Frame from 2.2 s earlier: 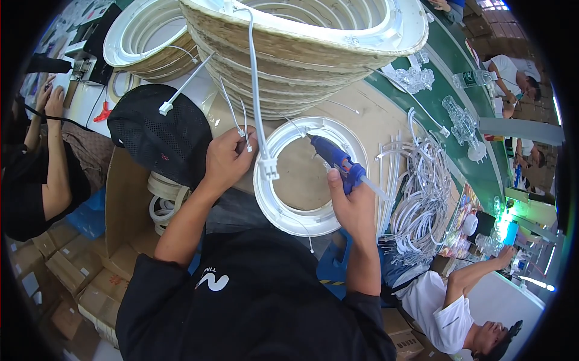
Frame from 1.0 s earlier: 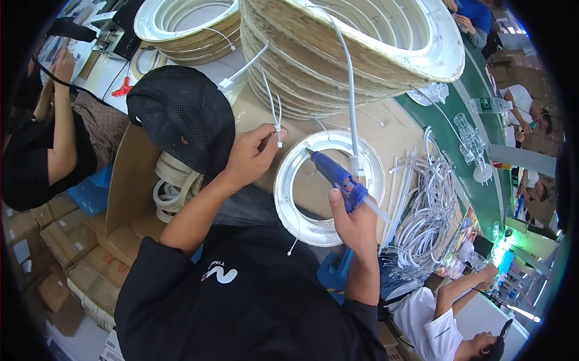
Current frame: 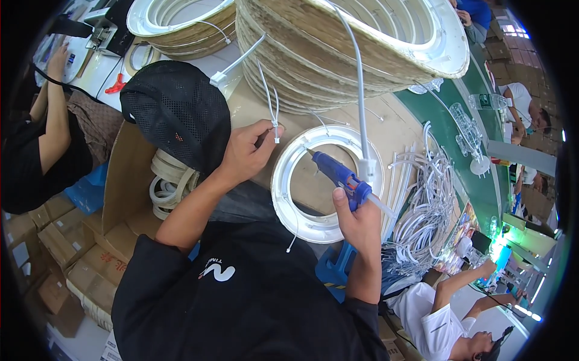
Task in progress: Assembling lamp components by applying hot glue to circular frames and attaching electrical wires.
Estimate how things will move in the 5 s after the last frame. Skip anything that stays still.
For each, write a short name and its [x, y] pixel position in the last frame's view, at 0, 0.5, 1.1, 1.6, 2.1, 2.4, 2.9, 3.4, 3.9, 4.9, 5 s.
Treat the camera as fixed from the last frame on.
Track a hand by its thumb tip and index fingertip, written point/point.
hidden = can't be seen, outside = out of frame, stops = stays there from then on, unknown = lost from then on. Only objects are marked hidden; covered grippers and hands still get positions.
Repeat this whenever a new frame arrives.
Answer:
blue hot glue gun: [342, 177] [331, 218] [323, 219] [327, 217] [328, 217] [328, 216] [352, 217] [381, 227] stops
left hand: [278, 130]/[280, 128] [278, 130]/[280, 127] [277, 131]/[280, 128] [285, 163]/[289, 134] [284, 170]/[293, 133] [283, 169]/[294, 132] [280, 167]/[296, 131] [291, 159]/[294, 123] [294, 180]/[336, 144] [274, 164]/[335, 140] [275, 164]/[336, 139]
right hand: [333, 188]/[336, 184] [323, 236]/[333, 228] [314, 234]/[329, 230] [318, 233]/[332, 231] [318, 232]/[334, 231] [318, 232]/[334, 231] [341, 236]/[344, 224] [375, 240]/[367, 229] stops

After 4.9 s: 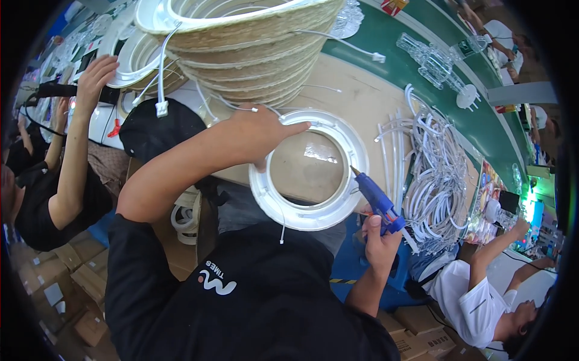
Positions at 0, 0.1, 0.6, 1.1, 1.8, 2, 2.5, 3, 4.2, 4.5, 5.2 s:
blue hot glue gun: [380, 201] [380, 200] [385, 204] [381, 188] [383, 182] [384, 182] [385, 180] [385, 178] [375, 227] stops
left hand: [256, 164]/[308, 127] [258, 164]/[310, 126] [259, 172]/[310, 127] [260, 175]/[304, 127] [244, 131]/[249, 123] [247, 129]/[250, 126] stops
right hand: [372, 214]/[368, 208] [372, 214]/[369, 209] [380, 216]/[372, 211] [374, 198]/[378, 191] [376, 190]/[385, 200] [376, 190]/[385, 190] [377, 188]/[388, 200] [377, 186]/[388, 199] [364, 237]/[376, 243] stops

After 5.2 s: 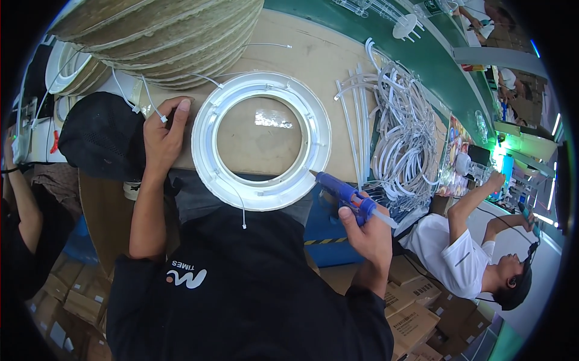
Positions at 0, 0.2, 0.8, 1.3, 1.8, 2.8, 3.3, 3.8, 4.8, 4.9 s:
blue hot glue gun: [346, 196] [342, 197] [307, 227] [297, 225] [298, 225] [304, 214] [374, 138] [362, 142] [338, 132] [343, 144]
white circular lamp frame: [261, 141] [261, 141] [261, 141] [261, 141] [261, 141] [261, 141] [260, 139] outside hidden hidden
left hand: [185, 103]/[188, 100] [185, 104]/[187, 100] [189, 103]/[191, 100] [191, 104]/[193, 100] [191, 104]/[193, 100] [186, 106]/[188, 102] [198, 133]/[209, 106] unknown
right hand: [338, 207]/[351, 210] [333, 211]/[351, 211] [300, 247]/[314, 233] [289, 242]/[309, 235] [290, 242]/[312, 238] [300, 235]/[306, 222] [372, 147]/[357, 137] [349, 136]/[340, 131] [321, 140]/[331, 140] [325, 147]/[336, 145]

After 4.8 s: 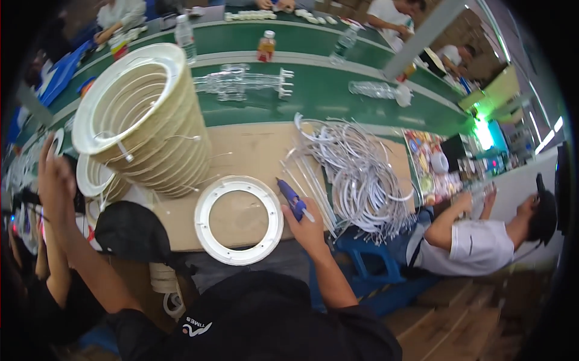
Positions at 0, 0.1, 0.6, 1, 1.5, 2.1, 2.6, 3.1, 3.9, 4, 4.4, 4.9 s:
white light strip with wires: hidden hidden hidden hidden hidden [320, 138] [382, 132] [416, 147] [243, 243] [205, 229] [228, 226] [229, 217]
left hand: [52, 162]/[61, 138] [61, 220]/[64, 198] [176, 273]/[190, 248] [198, 274]/[214, 252] [200, 271]/[216, 248] [206, 269]/[220, 245] [208, 270]/[221, 246] [249, 261]/[260, 242] [185, 289]/[190, 264] [164, 266]/[172, 248] [187, 242]/[186, 234] [195, 224]/[194, 205]
right hand: [288, 208]/[298, 206] [291, 212]/[301, 208] [311, 231]/[315, 211] [361, 169]/[370, 162] [357, 163]/[362, 157] [346, 140]/[345, 135] [416, 120]/[420, 114] [440, 133]/[429, 128] [233, 297]/[221, 268] [246, 277]/[242, 253] [285, 227]/[287, 221] [272, 230]/[275, 225]

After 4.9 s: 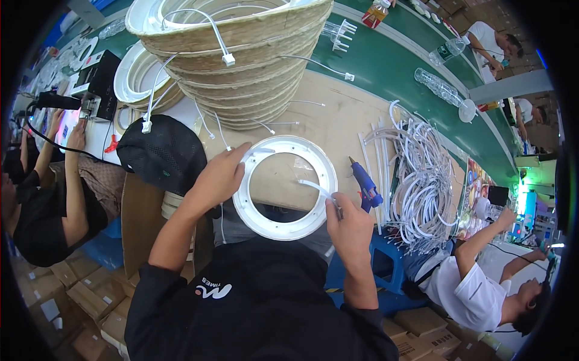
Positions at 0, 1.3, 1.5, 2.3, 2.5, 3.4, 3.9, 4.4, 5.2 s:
blue hot glue gun: [365, 184] [365, 184] [365, 184] [365, 184] [365, 184] [365, 184] [365, 184] [365, 184] [340, 181]
white light strip with wires: [288, 171] [303, 146] stops
left hand: [243, 167]/[248, 145] [258, 169]/[268, 147] [261, 167]/[270, 146] [263, 168]/[273, 150] [269, 169]/[277, 148] [246, 189]/[288, 151] [247, 191]/[297, 150] [246, 189]/[297, 147] [265, 157]/[267, 148]
right hand: [329, 203]/[334, 198] [326, 199]/[336, 184] [323, 196]/[334, 181] [321, 194]/[333, 182] [321, 193]/[333, 181] [319, 191]/[331, 181] [319, 192]/[332, 181] [329, 202]/[337, 197] [330, 193]/[336, 189]

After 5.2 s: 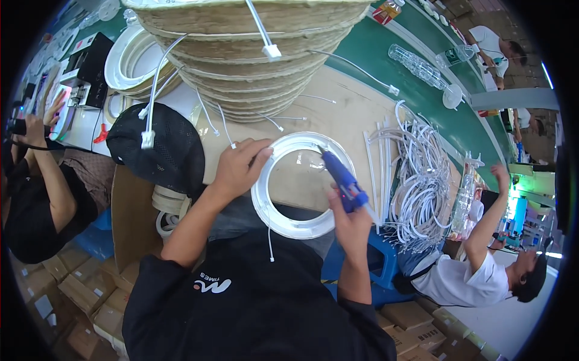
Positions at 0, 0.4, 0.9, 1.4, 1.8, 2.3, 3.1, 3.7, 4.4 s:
blue hot glue gun: [343, 180] [337, 177] [334, 174] [333, 178] [335, 176] [346, 182] [331, 176] stops
white light strip with wires: [306, 143] [306, 143] [306, 143] [306, 143] [306, 143] [310, 143] [328, 154] stops
left hand: [267, 152]/[268, 142] [264, 146]/[264, 141] [266, 147]/[265, 142] [266, 147]/[264, 141] [266, 147]/[264, 141] [264, 173]/[265, 148] [272, 139]/[276, 134] stops
right hand: [332, 192]/[338, 187] [326, 185]/[334, 194] [323, 180]/[330, 173] [323, 184]/[329, 176] [325, 181]/[330, 175] [338, 190]/[335, 185] [322, 183]/[325, 173] [323, 185]/[325, 187] [328, 182]/[328, 176]

